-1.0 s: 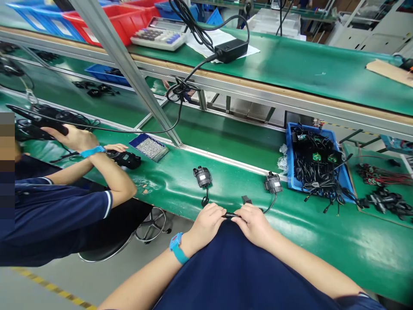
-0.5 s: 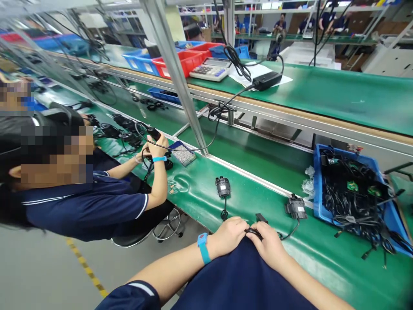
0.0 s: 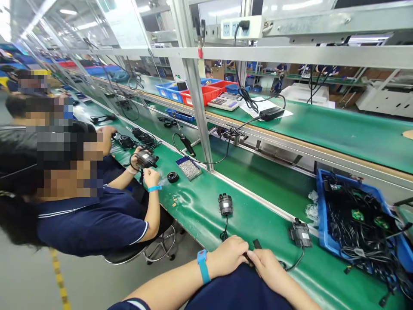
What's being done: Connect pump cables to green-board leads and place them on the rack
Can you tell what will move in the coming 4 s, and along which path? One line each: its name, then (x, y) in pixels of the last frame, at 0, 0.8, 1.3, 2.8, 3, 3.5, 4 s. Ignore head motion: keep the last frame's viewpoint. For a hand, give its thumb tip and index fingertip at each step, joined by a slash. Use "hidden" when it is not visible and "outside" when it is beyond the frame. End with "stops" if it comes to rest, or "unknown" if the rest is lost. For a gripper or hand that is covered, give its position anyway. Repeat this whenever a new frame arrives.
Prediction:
black pump with cable: (225, 205) (224, 205) (224, 206) (216, 209) (210, 206) (211, 203) (222, 205)
green-board lead with black cable: (256, 247) (258, 246) (257, 244) (249, 283) (234, 278) (227, 255) (241, 260)
left hand: (248, 260)/(244, 257) (245, 259)/(245, 255) (245, 256)/(242, 255) (227, 251)/(221, 254) (218, 245)/(214, 248) (209, 229)/(206, 235) (219, 228)/(220, 222)
right hand: (247, 252)/(253, 267) (246, 259)/(253, 263) (243, 253)/(252, 263) (224, 251)/(236, 262) (216, 239)/(225, 258) (208, 235)/(219, 238) (218, 217)/(224, 231)

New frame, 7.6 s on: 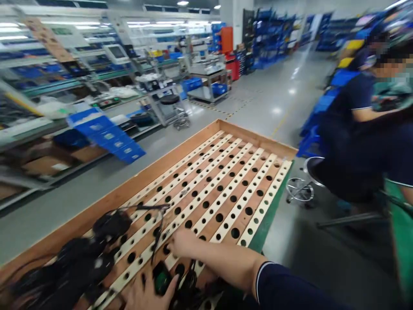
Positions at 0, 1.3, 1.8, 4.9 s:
green-board lead with black cable: (187, 280) hidden (189, 296) hidden
right hand: (168, 245)/(176, 241) (146, 278)/(143, 272) (213, 284)/(211, 284) unknown

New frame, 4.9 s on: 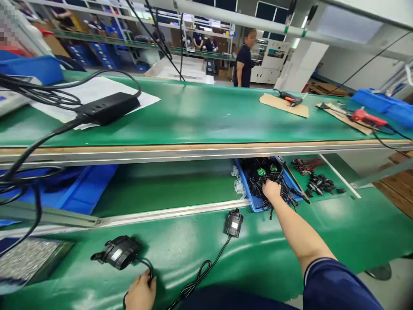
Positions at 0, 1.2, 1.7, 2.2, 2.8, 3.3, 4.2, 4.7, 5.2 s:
black pump with cable: (120, 252) (120, 252) (111, 269) (112, 268) (91, 281) (71, 302) (73, 299) (62, 306) (122, 276)
green-board lead with black cable: hidden hidden (276, 168) (204, 249) (215, 254) (188, 281) (193, 277) (185, 285) (187, 287)
left hand: (150, 277)/(148, 273) outside outside outside outside outside outside outside outside

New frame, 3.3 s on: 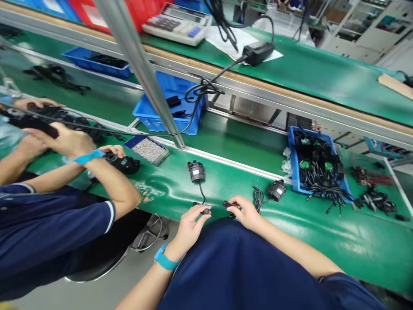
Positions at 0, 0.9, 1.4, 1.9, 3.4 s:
black pump with cable: (197, 173) (199, 172) (194, 173) (221, 175) (248, 191)
left hand: (209, 213)/(212, 209) (221, 215)/(224, 218) (228, 218)/(226, 222) (232, 219)/(229, 221) (235, 225)/(229, 224)
right hand: (228, 208)/(229, 207) (229, 215)/(227, 216) (237, 217)/(232, 214) (241, 218)/(236, 218) (233, 221)/(239, 229)

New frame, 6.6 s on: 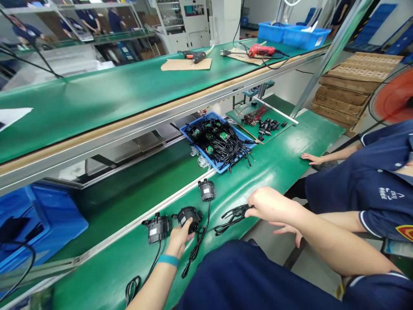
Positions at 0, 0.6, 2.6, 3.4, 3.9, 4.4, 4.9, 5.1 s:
black pump with cable: (189, 218) (241, 181) hidden hidden hidden hidden hidden hidden
black pump with cable: (157, 228) (157, 228) (163, 225) hidden hidden (147, 236) (154, 232) (149, 237)
green-board lead with black cable: (234, 215) (257, 189) hidden hidden hidden hidden hidden hidden
green-board lead with black cable: hidden hidden hidden hidden hidden outside (118, 228) (163, 230)
left hand: (192, 218)/(190, 226) (245, 189)/(237, 184) outside unknown
right hand: (246, 213)/(257, 211) (266, 163)/(268, 159) (227, 149)/(231, 148) unknown

